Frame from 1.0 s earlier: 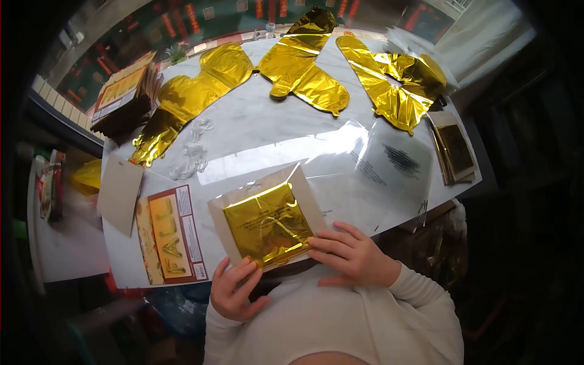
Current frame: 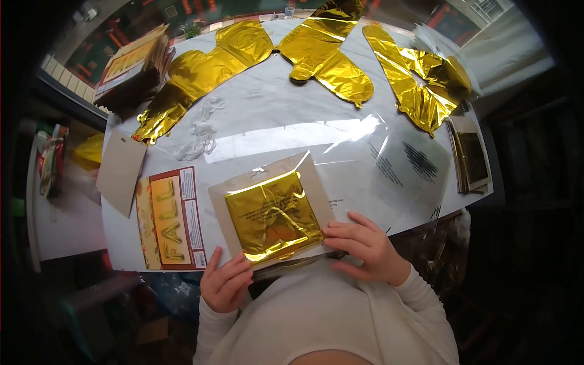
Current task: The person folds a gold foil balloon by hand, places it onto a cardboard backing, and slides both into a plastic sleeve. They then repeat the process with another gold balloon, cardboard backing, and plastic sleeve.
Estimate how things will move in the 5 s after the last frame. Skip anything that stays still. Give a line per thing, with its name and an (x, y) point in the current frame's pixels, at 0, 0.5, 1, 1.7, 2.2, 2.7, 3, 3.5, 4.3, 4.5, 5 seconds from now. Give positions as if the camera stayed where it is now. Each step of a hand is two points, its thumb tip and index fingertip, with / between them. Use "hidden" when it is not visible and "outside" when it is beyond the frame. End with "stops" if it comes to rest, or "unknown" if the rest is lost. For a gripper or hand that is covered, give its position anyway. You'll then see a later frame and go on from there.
gold balloon packaged with cardboard in a clear sleeve: (272, 215) (276, 215) (275, 214) (281, 209) (284, 208) (290, 235) (457, 140) (471, 155) (476, 151) stops
left hand: (247, 277)/(248, 273) (245, 265)/(241, 262) (242, 261)/(215, 249) (248, 254)/(235, 224) (269, 247)/(234, 215) (262, 256)/(197, 233) (292, 262)/(289, 242) (307, 270)/(305, 247) (313, 275)/(306, 226) (314, 287)/(313, 222) (412, 141)/(405, 106)
right hand: (336, 263)/(328, 244) (330, 245)/(335, 242) (329, 236)/(335, 234) (346, 230)/(338, 197) (330, 232)/(325, 196) (338, 234)/(338, 211) (490, 174)/(505, 169) (479, 161)/(490, 155) (415, 123)/(416, 115) (408, 116)/(413, 115) (412, 108)/(418, 107)

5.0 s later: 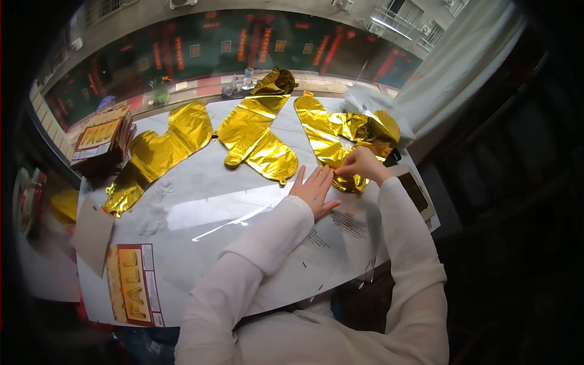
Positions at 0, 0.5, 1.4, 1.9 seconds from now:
gold foil letter A balloon: (347, 142) (395, 91) (208, 268) (265, 249)
left hand: (338, 204)/(329, 172) (338, 204)/(329, 177) (187, 170)/(214, 185) (238, 242)/(233, 205)
right hand: (337, 173)/(344, 170) (445, 94)/(439, 89) (350, 292)/(345, 290) (330, 217)/(322, 216)

